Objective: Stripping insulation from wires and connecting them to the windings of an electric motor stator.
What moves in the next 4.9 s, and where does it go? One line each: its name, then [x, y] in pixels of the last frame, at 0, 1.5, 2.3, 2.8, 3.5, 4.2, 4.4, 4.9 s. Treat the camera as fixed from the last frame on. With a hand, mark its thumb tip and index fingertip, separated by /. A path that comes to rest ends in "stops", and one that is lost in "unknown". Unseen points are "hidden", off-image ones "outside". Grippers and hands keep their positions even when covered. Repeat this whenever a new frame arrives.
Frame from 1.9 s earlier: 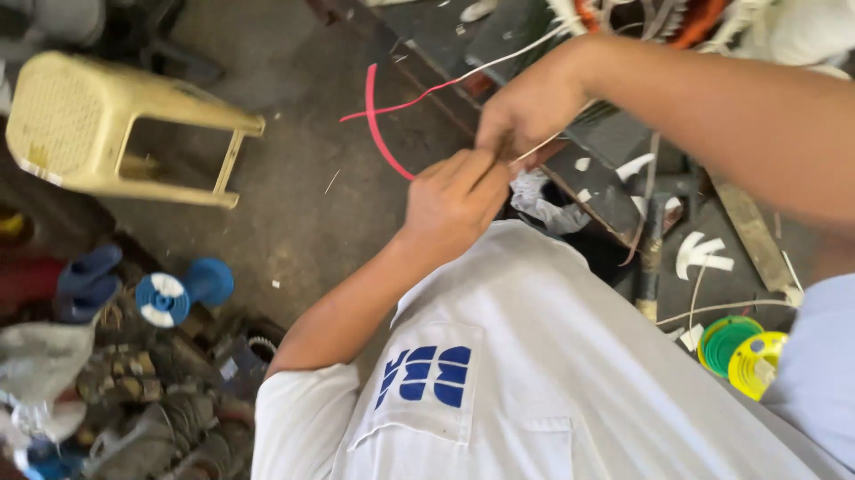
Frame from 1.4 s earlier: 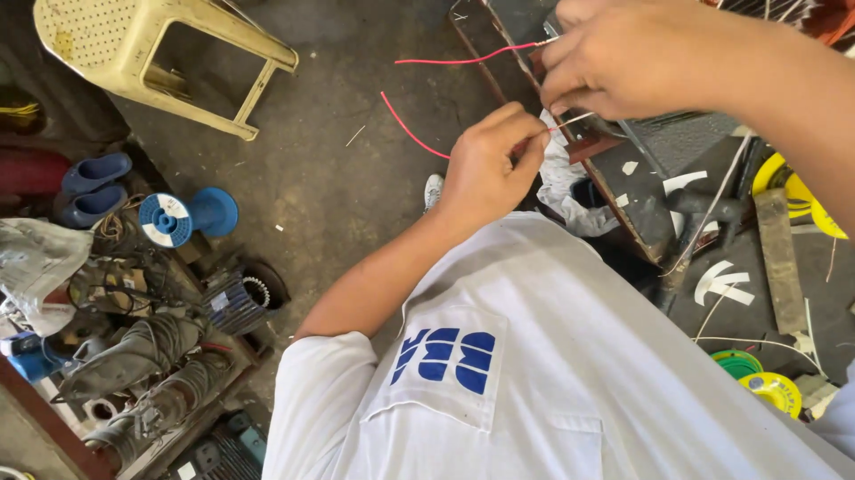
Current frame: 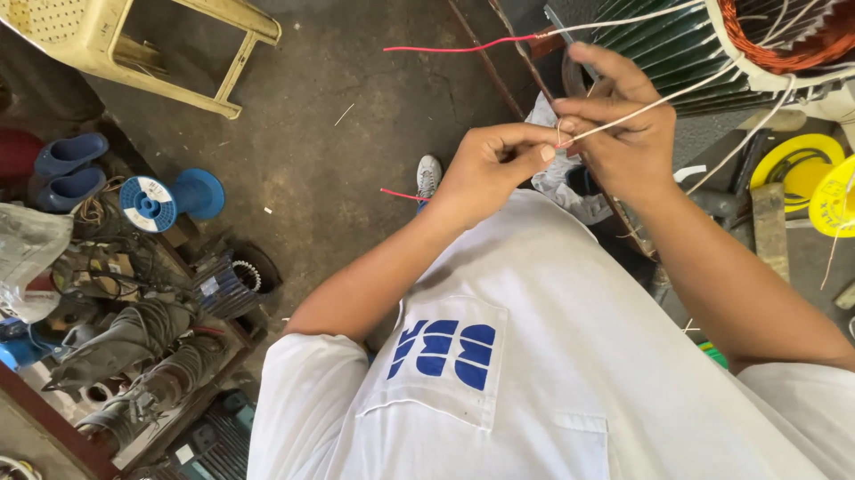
short red wire: [412, 197] hidden hidden hidden hidden [438, 188] [469, 176] [554, 142]
white-sleeved stator lead wire: [655, 104] [656, 108] [601, 127] [568, 124] [652, 103] [653, 104] [657, 103] [664, 100]
left hand: [554, 151]/[567, 140] [561, 154]/[572, 158] [556, 153]/[563, 147] [556, 137]/[554, 147] [556, 155]/[568, 156] [551, 144]/[559, 152] [561, 147]/[560, 155] [556, 127]/[558, 146]
right hand: [558, 117]/[560, 102] [571, 179]/[572, 172] [637, 130]/[629, 113] [579, 107]/[566, 107] [565, 144]/[560, 147] [559, 138]/[557, 138] [559, 139]/[559, 132] [793, 270]/[793, 255]

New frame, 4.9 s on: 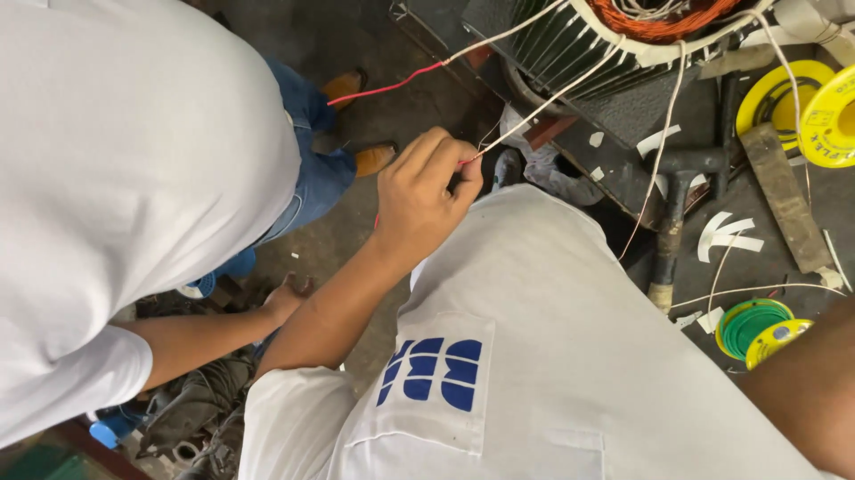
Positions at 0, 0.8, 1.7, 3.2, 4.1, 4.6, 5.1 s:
short red wire: [462, 164] [354, 221] [416, 169] [427, 175] [430, 177] [425, 176] [427, 183]
white-sleeved stator lead wire: [553, 100] [537, 101] [522, 95] [532, 103] [503, 135] [534, 102] [546, 101]
left hand: [462, 150]/[466, 168] [450, 161]/[446, 175] [438, 149]/[442, 163] [455, 161]/[453, 173] [448, 162]/[449, 175] [453, 163]/[451, 175] [459, 167]/[460, 177]
right hand: [759, 228]/[754, 212] [485, 127]/[500, 139] [484, 165]/[479, 163] [517, 154]/[497, 176] [491, 145]/[490, 155] [524, 155]/[506, 175] [482, 139]/[477, 134]

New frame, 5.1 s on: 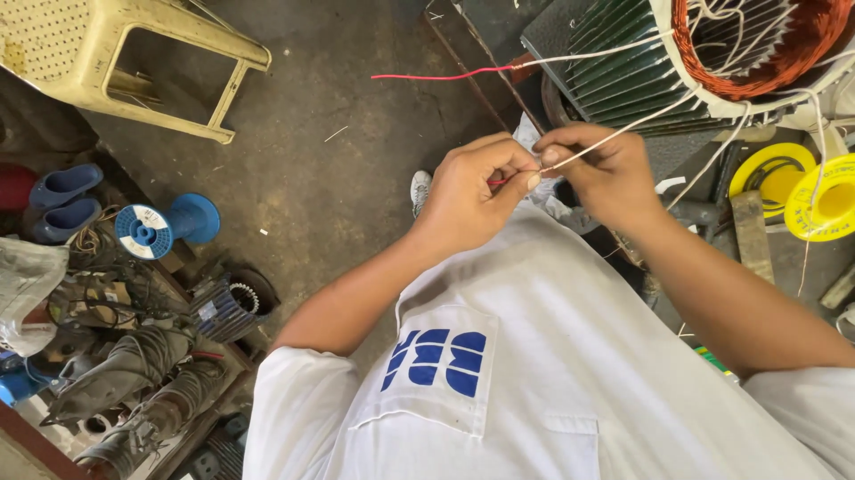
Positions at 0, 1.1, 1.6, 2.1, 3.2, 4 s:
short red wire: [496, 183] [503, 188] [516, 184] [514, 233] hidden hidden
white-sleeved stator lead wire: [625, 129] [631, 141] [705, 114] [674, 120] [594, 167] [602, 177]
left hand: [531, 173]/[532, 184] [542, 177]/[539, 191] [561, 175]/[559, 180] [536, 178]/[521, 193] [563, 176]/[565, 183] [570, 183]/[568, 194]
right hand: [543, 152]/[538, 147] [596, 189]/[569, 196] [597, 186]/[598, 166] [571, 181]/[577, 187] [585, 144]/[582, 155] [588, 198]/[594, 163]

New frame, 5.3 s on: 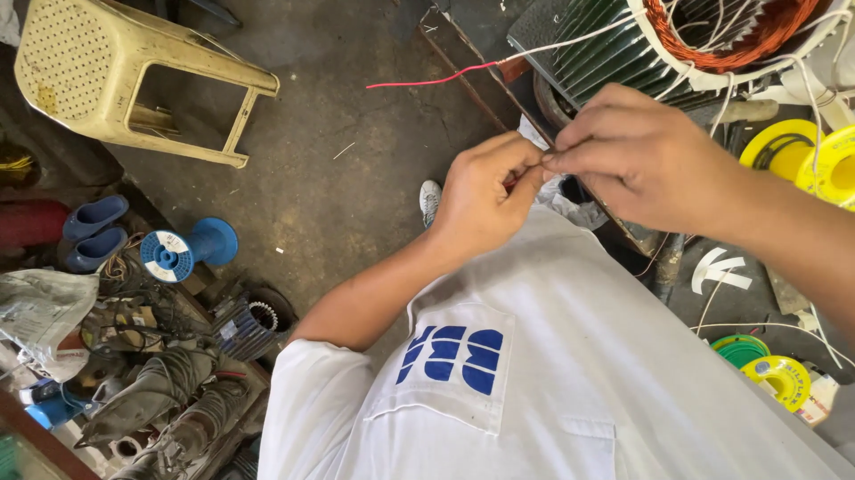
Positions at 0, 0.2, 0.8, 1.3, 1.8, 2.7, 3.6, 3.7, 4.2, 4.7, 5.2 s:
short red wire: hidden hidden hidden hidden hidden hidden [470, 237] [469, 235] [464, 230] [506, 173] [504, 176]
white-sleeved stator lead wire: [672, 87] [665, 88] [556, 163] [621, 116] [564, 163] [549, 161] [660, 85] [558, 158] [658, 85] [571, 146] [573, 147]
right hand: [567, 163]/[546, 167] [574, 183]/[559, 173] [572, 162]/[556, 165] [566, 174]/[569, 189] [561, 171]/[560, 154] [548, 159]/[546, 150] [550, 151]/[591, 169] [552, 158]/[564, 140] [556, 176]/[574, 174] [551, 172]/[561, 161] [557, 160]/[554, 148]

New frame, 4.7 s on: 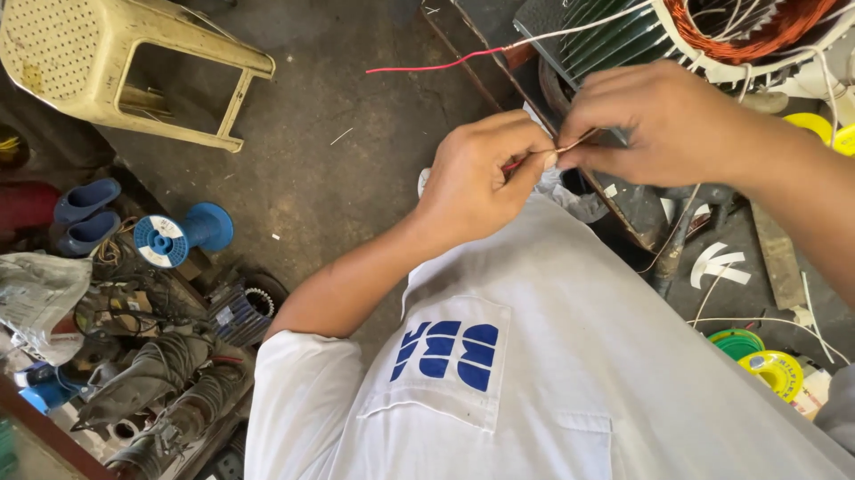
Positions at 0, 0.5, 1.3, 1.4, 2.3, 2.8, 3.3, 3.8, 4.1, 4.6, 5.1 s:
short red wire: [512, 165] [509, 168] [448, 219] [445, 194] [515, 232] [500, 231] [508, 232] [518, 262] [521, 252] [510, 233] [512, 236]
white-sleeved stator lead wire: [580, 139] [582, 139] [645, 109] [643, 115] [630, 111] [621, 110] [639, 121] [658, 126] [663, 114] [658, 124] [652, 129]
wire stripper pliers: hidden hidden hidden hidden [635, 362] [631, 363] [668, 386] [679, 274] [662, 224] [656, 222] [711, 261]
left hand: [543, 154]/[541, 174] [545, 156]/[536, 176] [559, 145]/[561, 154] [555, 147]/[557, 156] [561, 169]/[562, 166] [547, 167]/[551, 163] [564, 177]/[566, 178] [590, 193]/[601, 197] [575, 202]/[599, 188] [572, 210]/[580, 206] [577, 205]/[601, 196]
right hand: [558, 165]/[568, 154] [563, 152]/[561, 140] [726, 143]/[734, 129] [800, 197]/[798, 188] [608, 350]/[627, 361] [596, 374]/[619, 377] [625, 366]/[611, 375] [735, 327]/[734, 309] [740, 271]/[751, 261] [724, 264]/[752, 261] [743, 331]/[747, 317]

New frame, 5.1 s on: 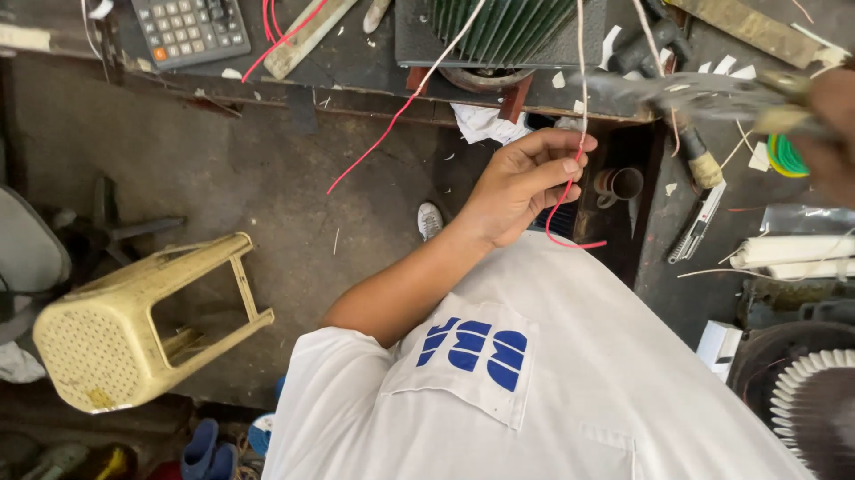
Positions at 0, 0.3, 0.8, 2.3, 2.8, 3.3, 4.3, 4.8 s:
short red wire: [549, 229] [509, 211] [437, 179] [522, 237] [525, 248] [531, 245] [543, 247] [533, 246]
white-sleeved stator lead wire: [583, 67] [574, 73] [558, 72] [556, 49] [553, 42] [549, 43] stops
wire stripper pliers: [715, 100] [703, 157] [663, 166] [544, 169] [532, 154] [533, 148] stops
left hand: [577, 166]/[589, 143] [555, 150]/[557, 157] [523, 142]/[525, 163] [519, 139]/[527, 145] [508, 133]/[521, 138] stops
right hand: [799, 130]/[790, 117] [755, 203]/[811, 216] [711, 208]/[767, 231] [527, 185]/[529, 191] [514, 172]/[509, 164] [518, 167]/[514, 159] [521, 158]/[523, 157] [517, 161]/[513, 154]

